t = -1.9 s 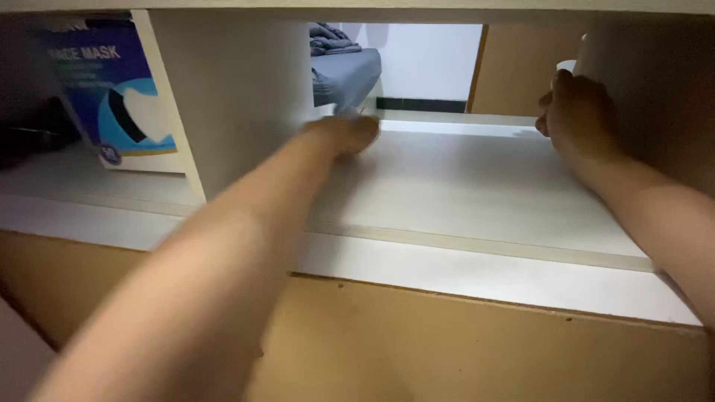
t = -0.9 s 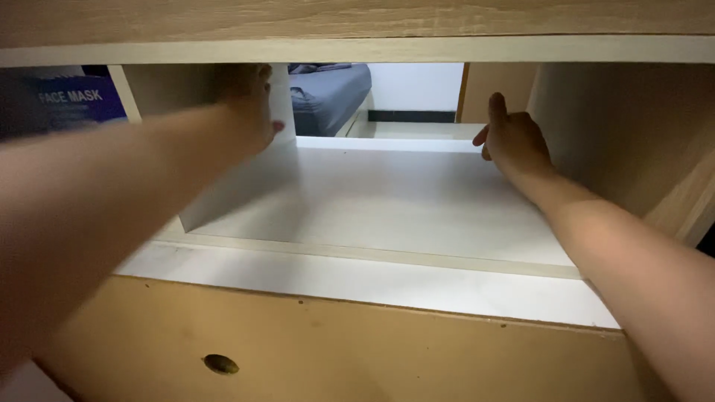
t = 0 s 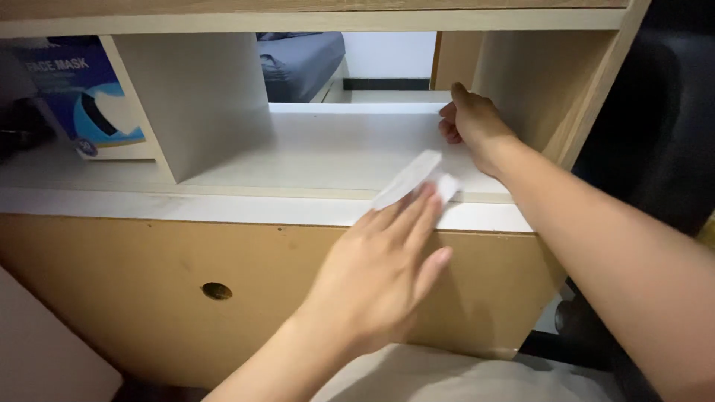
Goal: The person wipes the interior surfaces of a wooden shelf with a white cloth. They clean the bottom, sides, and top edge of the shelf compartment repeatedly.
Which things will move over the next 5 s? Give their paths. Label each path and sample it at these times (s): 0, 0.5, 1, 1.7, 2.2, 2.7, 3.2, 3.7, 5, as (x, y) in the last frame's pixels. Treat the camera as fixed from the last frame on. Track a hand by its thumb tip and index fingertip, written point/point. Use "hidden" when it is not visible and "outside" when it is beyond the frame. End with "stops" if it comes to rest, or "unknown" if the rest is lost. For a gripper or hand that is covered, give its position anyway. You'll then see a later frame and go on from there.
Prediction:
white cloth: (417, 182) (274, 178) (196, 186) (244, 189) (409, 194) (439, 209) (465, 146) (514, 146) (507, 81)
left hand: (449, 256)/(441, 195) (314, 217)/(313, 203) (223, 202)/(211, 178) (284, 219)/(294, 214) (327, 166)/(331, 163) (370, 131)/(358, 130) (370, 126)/(354, 135) (370, 116)/(354, 132) (369, 117)/(357, 126)
right hand: (458, 86)/(442, 114) (478, 82)/(458, 112) (481, 78)/(458, 109) (417, 122)/(391, 110) (409, 250)/(412, 217) (457, 246)/(443, 211) (499, 168)/(479, 158) (506, 204)/(563, 161) (515, 100)/(513, 104)

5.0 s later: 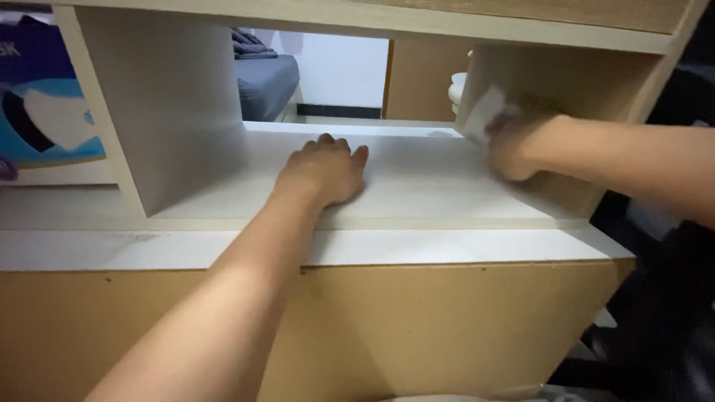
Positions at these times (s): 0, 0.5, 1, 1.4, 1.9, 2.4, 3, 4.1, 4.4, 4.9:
white cloth: (487, 115) (462, 59) (457, 106) (389, 136) (407, 138) (428, 140) (462, 154) (400, 163) (511, 191) (502, 172)
left hand: (361, 147)/(341, 155) (355, 146)/(336, 156) (349, 149)/(335, 155) (342, 157)/(339, 158) (332, 168)/(334, 163) (325, 157)/(334, 160) (317, 161)/(326, 167) (317, 164)/(326, 150) (324, 159)/(327, 161) (315, 164)/(322, 168)
right hand: (497, 134)/(492, 137) (459, 112)/(468, 108) (444, 134)/(454, 135) (373, 149)/(363, 164) (442, 135)/(462, 153) (411, 161)/(427, 177) (433, 170)/(448, 199) (389, 199)/(392, 206) (462, 217)/(483, 241) (460, 190)/(474, 214)

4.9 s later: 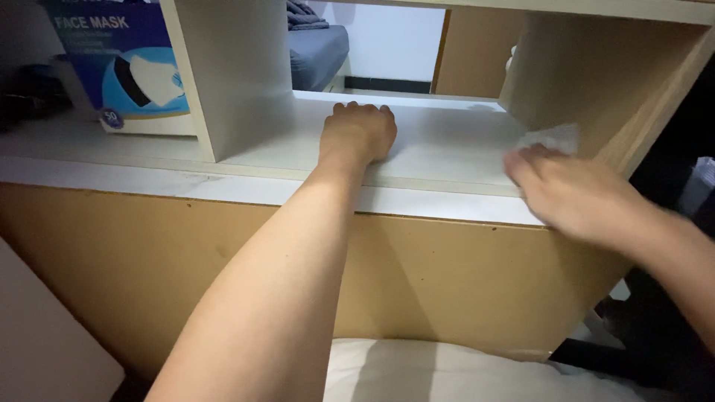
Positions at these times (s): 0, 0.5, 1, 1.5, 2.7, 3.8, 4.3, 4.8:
white cloth: (550, 141) (521, 190) (444, 187) (469, 140) (626, 122) outside outside outside
right hand: (505, 155)/(517, 182) (501, 238)/(489, 204) (438, 234)/(425, 208) (444, 156)/(443, 177) outside/(654, 120) (499, 57)/outside (531, 55)/outside (546, 58)/outside

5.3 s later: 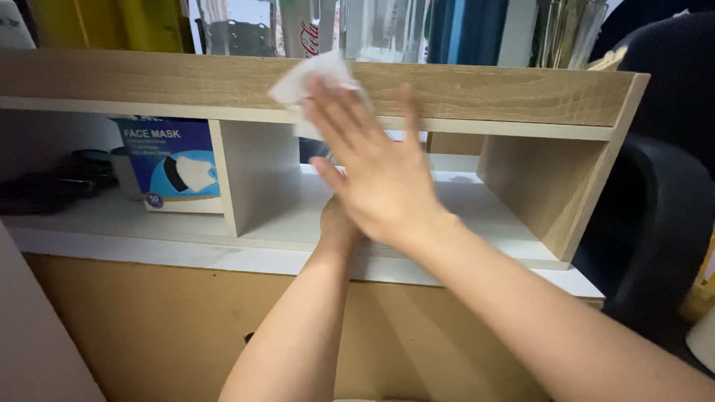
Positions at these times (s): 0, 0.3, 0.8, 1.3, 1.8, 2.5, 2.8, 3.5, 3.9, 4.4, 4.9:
white cloth: (316, 87) (591, 104) (369, 82) (432, 89) (484, 101) (358, 105) (335, 112) (250, 144) (263, 219) (397, 211) (309, 212)
left hand: (377, 205)/(368, 203) (369, 210)/(372, 209) (368, 202)/(369, 201) (385, 187)/(378, 203) (469, 204)/(479, 134) (398, 178)/(375, 110) (330, 132)/(328, 122) (257, 173)/(258, 149) (264, 241)/(255, 242) (429, 233)/(412, 239) (361, 220)/(336, 231)
right hand: (318, 163)/(311, 99) (513, 170)/(554, 104) (361, 174)/(356, 104) (398, 164)/(408, 100) (493, 183)/(543, 77) (502, 228)/(483, 204) (489, 220)/(475, 216) stops

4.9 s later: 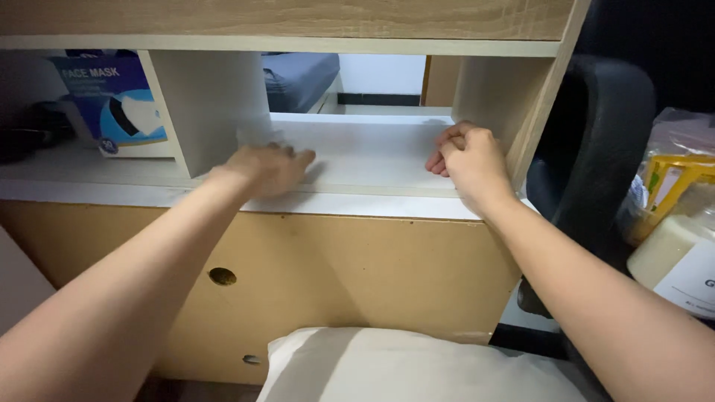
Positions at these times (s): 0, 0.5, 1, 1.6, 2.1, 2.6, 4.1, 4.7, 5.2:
white cloth: (259, 140) (330, 133) (347, 157) (375, 125) (389, 108) (283, 106) hidden (425, 158) (227, 174)
left hand: (310, 144)/(294, 162) (358, 153)/(353, 155) (379, 177)/(371, 183) (307, 118)/(284, 133) (411, 131)/(408, 124) (298, 120)/(290, 117) (334, 182)/(332, 170) (436, 185)/(435, 178) (278, 194)/(256, 179)
right hand: (443, 145)/(432, 144) (451, 146)/(440, 146) (439, 149)/(433, 160) (443, 133)/(437, 142) (450, 132)/(441, 141) (445, 133)/(438, 143) (439, 136)/(435, 144) (440, 139)/(436, 145) (438, 142)/(433, 148)

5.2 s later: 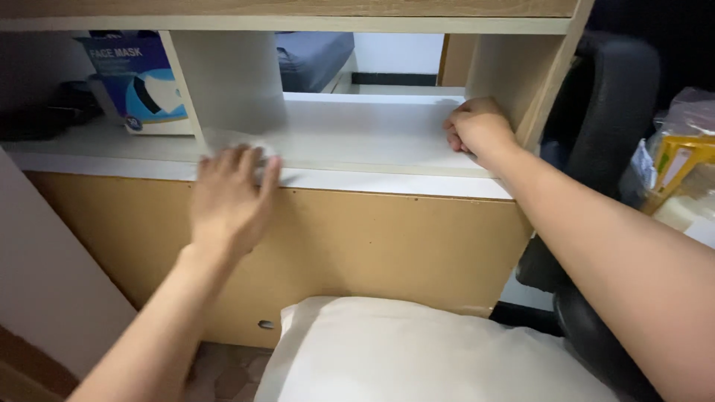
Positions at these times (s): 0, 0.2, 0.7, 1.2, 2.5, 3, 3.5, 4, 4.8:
white cloth: (240, 145) (371, 140) (288, 131) (388, 130) hidden (397, 78) (282, 94) hidden hidden
left hand: (288, 165)/(267, 152) (414, 165)/(394, 159) (338, 143)/(320, 154) (413, 153)/(407, 156) (336, 117)/(328, 120) (411, 109)/(415, 113) (292, 107)/(293, 109) (253, 97)/(249, 74) (229, 112)/(208, 96)

